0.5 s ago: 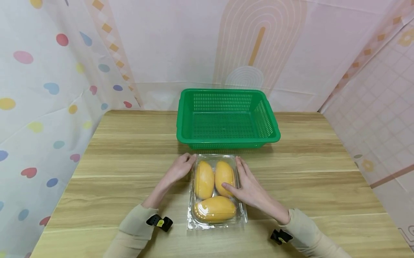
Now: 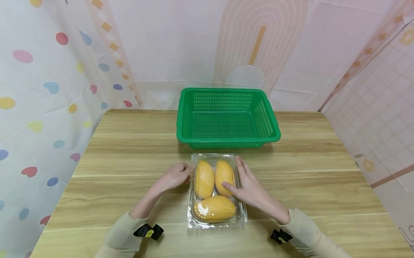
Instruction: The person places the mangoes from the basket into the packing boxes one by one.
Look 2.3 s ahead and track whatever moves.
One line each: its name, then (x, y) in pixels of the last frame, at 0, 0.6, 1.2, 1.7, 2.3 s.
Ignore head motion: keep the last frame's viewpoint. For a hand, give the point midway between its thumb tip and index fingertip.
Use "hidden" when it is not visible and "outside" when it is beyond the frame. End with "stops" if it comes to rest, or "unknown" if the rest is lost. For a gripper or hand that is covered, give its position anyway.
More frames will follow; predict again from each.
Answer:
left hand: (183, 171) (179, 211) (180, 225) stops

